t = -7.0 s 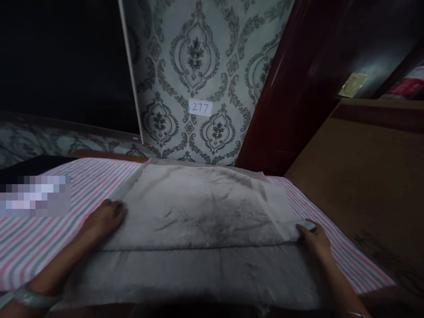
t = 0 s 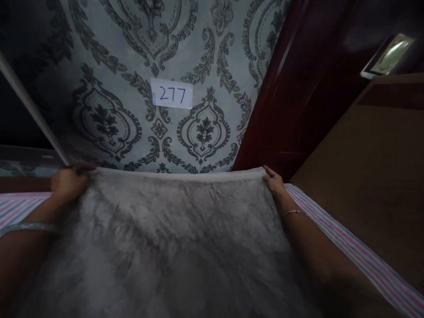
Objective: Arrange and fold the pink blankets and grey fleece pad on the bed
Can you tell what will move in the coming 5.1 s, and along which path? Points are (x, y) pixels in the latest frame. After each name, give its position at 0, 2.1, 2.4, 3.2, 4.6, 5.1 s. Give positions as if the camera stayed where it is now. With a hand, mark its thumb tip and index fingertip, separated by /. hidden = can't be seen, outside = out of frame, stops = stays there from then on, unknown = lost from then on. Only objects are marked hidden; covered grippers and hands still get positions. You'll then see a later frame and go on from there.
grey fleece pad: (179, 252) (188, 298) (191, 282) (185, 253) hidden (184, 314)
left hand: (95, 178)/(97, 173) (98, 269)/(105, 237) (206, 237)/(200, 212) (206, 245)/(204, 219) unknown

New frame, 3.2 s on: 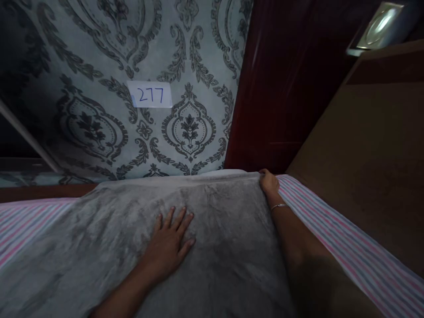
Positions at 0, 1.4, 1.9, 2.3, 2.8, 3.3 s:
grey fleece pad: (174, 249) hidden (162, 306) outside outside outside
right hand: (263, 175)/(260, 172) (240, 198)/(238, 188) (257, 246)/(253, 224) outside outside unknown

